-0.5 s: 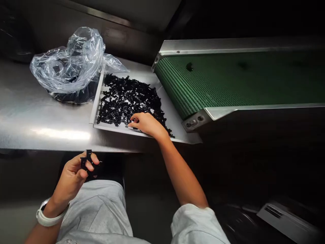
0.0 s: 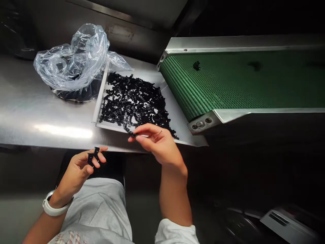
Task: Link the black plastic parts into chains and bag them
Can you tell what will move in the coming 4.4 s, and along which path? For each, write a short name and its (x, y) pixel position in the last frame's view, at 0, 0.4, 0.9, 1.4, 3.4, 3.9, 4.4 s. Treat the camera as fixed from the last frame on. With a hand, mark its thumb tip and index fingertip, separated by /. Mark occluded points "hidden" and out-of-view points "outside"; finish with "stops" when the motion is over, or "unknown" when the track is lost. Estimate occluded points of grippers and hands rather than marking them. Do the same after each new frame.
black plastic link: (90, 161) (81, 164) (79, 172) (80, 171) (89, 178) stops
black plastic link: (96, 155) (89, 159) (89, 171) (89, 168) (93, 170) stops
black plastic link: (129, 131) (101, 154) (99, 163) (99, 165) (97, 164) stops
thin metal rod: (156, 134) (128, 158) (131, 176) (132, 152) hidden (116, 190) (121, 191)
left hand: (92, 168)/(96, 168) (80, 172)/(89, 172) (73, 168)/(82, 179) (77, 167)/(80, 178) (93, 191)/(97, 191) (95, 193)/(96, 191) (96, 190)/(96, 190)
right hand: (131, 133)/(129, 132) (106, 162)/(105, 159) (111, 161)/(105, 167) (128, 153)/(113, 147) unknown

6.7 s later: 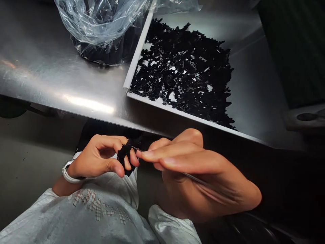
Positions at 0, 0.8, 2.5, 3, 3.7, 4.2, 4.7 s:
black plastic link: (121, 157) (119, 161) (109, 164) (108, 168) (111, 169) (112, 168) (112, 164)
black plastic link: (127, 150) (126, 155) (119, 159) (119, 162) (119, 162) (120, 161) (119, 159)
black plastic link: (136, 144) (135, 148) (131, 153) (131, 155) (130, 154) (129, 154) (128, 152)
thin metal rod: (185, 174) (180, 182) hidden hidden (178, 200) (186, 193) (177, 189)
left hand: (128, 179)/(127, 173) (126, 189)/(125, 178) (109, 184)/(112, 180) (107, 194)/(112, 186) (114, 206)/(118, 187) (116, 205)/(117, 187) (121, 195)/(117, 183)
right hand: (169, 156)/(153, 167) (148, 165)/(159, 176) unknown

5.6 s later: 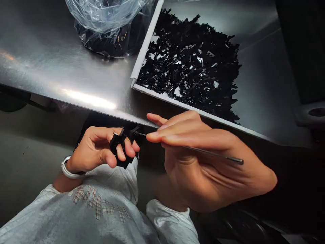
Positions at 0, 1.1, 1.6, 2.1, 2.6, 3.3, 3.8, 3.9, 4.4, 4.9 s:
black plastic link: (113, 146) (108, 156) (110, 160) (110, 159) (115, 159) (120, 159) (123, 154) (122, 152) (123, 154) (126, 155)
black plastic link: (122, 142) (120, 150) (122, 155) (123, 155) (126, 155) (130, 154) hidden hidden hidden hidden
black plastic link: (132, 136) (133, 145) (137, 148) (138, 147) (141, 147) (144, 147) hidden hidden hidden hidden
thin metal rod: (192, 148) (156, 133) (158, 141) (161, 143) (153, 139) (160, 132) (149, 136) stops
left hand: (116, 166)/(123, 163) (113, 180)/(111, 171) (109, 182)/(113, 179) (114, 186)/(111, 179) (118, 185)/(113, 179) (125, 181)/(119, 174) (126, 170)/(126, 169) (126, 167)/(125, 168) (128, 168)/(125, 169) (132, 170)/(124, 168)
right hand: (170, 135)/(165, 141) (141, 132)/(143, 141) (137, 150)/(141, 153) (146, 148)/(142, 154) (133, 154)/(136, 150) (132, 154)/(130, 142) (127, 151)/(130, 155) (127, 147)/(128, 153) (131, 143)/(131, 155) (124, 153)/(132, 154)

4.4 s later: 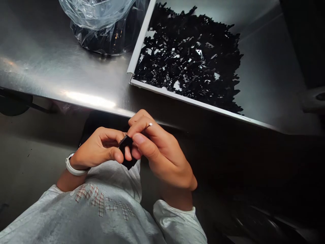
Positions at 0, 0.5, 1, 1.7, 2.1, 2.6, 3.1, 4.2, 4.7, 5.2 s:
black plastic link: (122, 147) (125, 148) (126, 150) (123, 149) (113, 148) (113, 143) (111, 140) (111, 133) (114, 134) (115, 137)
black plastic link: hidden hidden hidden (132, 145) (124, 144) (124, 141) (123, 139) (122, 132) (125, 133) (126, 135)
black plastic link: hidden hidden hidden (142, 144) (136, 140) (136, 134) (135, 132) (133, 130) (135, 132) (136, 134)
thin metal rod: (145, 128) (147, 129) (151, 131) (151, 127) (154, 125) (152, 127) (153, 123) (139, 103) hidden hidden
left hand: (126, 159)/(125, 163) (130, 161)/(124, 162) (131, 162)/(127, 163) (131, 165)/(127, 168) (115, 162)/(116, 164) (110, 155)/(118, 159) (101, 146)/(106, 154) (112, 135)/(108, 147) (112, 136)/(112, 149) (114, 139)/(113, 151)
right hand: (130, 136)/(129, 148) (123, 146)/(131, 147) (130, 146)/(132, 148) (136, 137)/(140, 143) (145, 132)/(137, 130) (140, 129)/(141, 140) (146, 120)/(137, 132) (139, 108)/(133, 104) (134, 127)/(135, 125) (134, 124)/(134, 128)

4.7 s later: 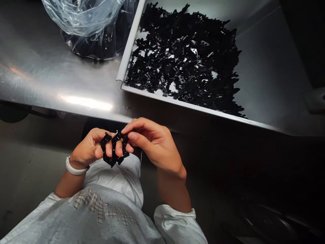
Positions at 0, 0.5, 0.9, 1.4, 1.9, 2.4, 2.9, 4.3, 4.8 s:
black plastic link: (104, 146) (105, 149) (105, 145) (100, 137) (107, 138) (111, 139) (114, 136) (138, 154) (137, 156)
black plastic link: (114, 145) (116, 147) (115, 145) (112, 138) (116, 134) (116, 133) hidden (139, 140) (136, 141)
black plastic link: (125, 143) (127, 146) (127, 145) (124, 131) (126, 128) (123, 126) (120, 122) (136, 128) (134, 129)
left hand: (98, 152)/(103, 161) (100, 154)/(104, 162) (102, 150)/(105, 159) (97, 142)/(108, 150) (107, 144)/(114, 153) (110, 144)/(123, 151) (113, 140)/(130, 143) (119, 145)/(126, 134) (119, 138)/(125, 130)
right hand: (123, 139)/(125, 136) (122, 137)/(125, 138) (127, 134)/(123, 140) (124, 154)/(110, 150) (117, 153)/(115, 148) (121, 154)/(121, 146) (121, 153)/(118, 153) (165, 130)/(138, 109) (166, 132)/(142, 108)

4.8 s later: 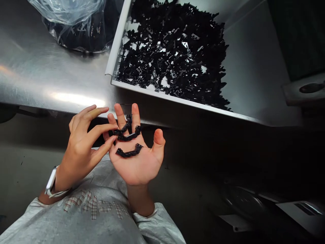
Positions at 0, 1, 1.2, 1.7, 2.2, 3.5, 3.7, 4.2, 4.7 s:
left hand: (110, 136)/(116, 128) (114, 141)/(117, 129) (120, 156)/(120, 147) (118, 149)/(118, 144) (113, 143)/(120, 135) (119, 155)/(123, 154) (116, 151)/(124, 154) (120, 152)/(119, 148) (112, 153)/(108, 136)

